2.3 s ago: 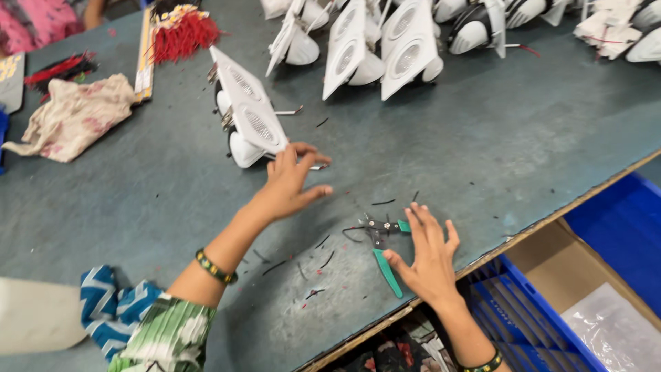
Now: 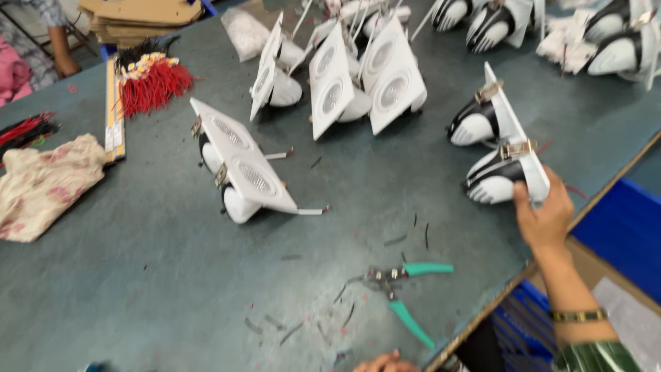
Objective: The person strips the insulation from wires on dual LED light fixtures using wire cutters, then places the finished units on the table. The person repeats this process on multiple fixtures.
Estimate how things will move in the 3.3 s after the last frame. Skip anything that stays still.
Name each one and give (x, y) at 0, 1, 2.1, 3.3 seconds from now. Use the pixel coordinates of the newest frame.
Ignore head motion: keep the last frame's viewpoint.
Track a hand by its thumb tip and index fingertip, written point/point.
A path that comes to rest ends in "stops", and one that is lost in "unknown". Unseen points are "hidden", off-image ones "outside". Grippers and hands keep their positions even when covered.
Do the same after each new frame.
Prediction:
white dual LED light fixture: (503, 139) (327, 231) stops
right hand: (524, 182)/(539, 169) (335, 361)/(324, 341) unknown

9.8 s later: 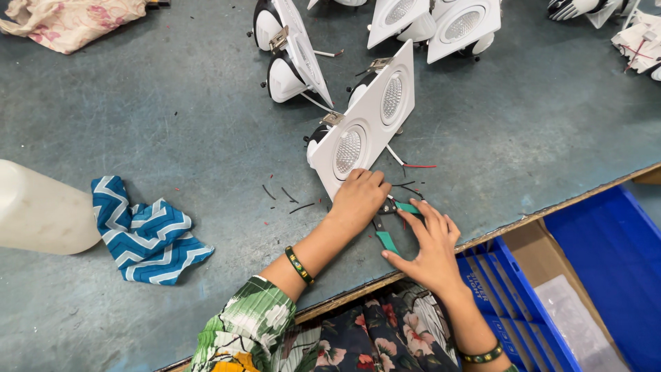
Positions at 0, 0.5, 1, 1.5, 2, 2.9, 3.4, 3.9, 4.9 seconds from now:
white dual LED light fixture: (365, 123) (365, 123) (365, 123) (363, 126) (365, 125) (366, 124) (364, 124) (364, 124) (331, 113)
green-handled wire cutters: (389, 216) (417, 235) (501, 212) (454, 219) (402, 200) (417, 204) (413, 203) (417, 204) (425, 206)
left hand: (380, 195)/(381, 192) (384, 191)/(382, 188) (392, 195)/(391, 188) (386, 180)/(380, 178) (383, 178)/(382, 175) (382, 218)/(379, 213) (376, 220)/(378, 213) (376, 201)/(373, 194) (366, 183)/(368, 177)
right hand: (386, 257)/(401, 212) (423, 263)/(443, 217) (500, 237)/(482, 203) (430, 238)/(451, 199) (400, 227)/(414, 183) (395, 228)/(428, 182) (393, 229)/(425, 182) (397, 225)/(426, 184) (405, 224)/(433, 185)

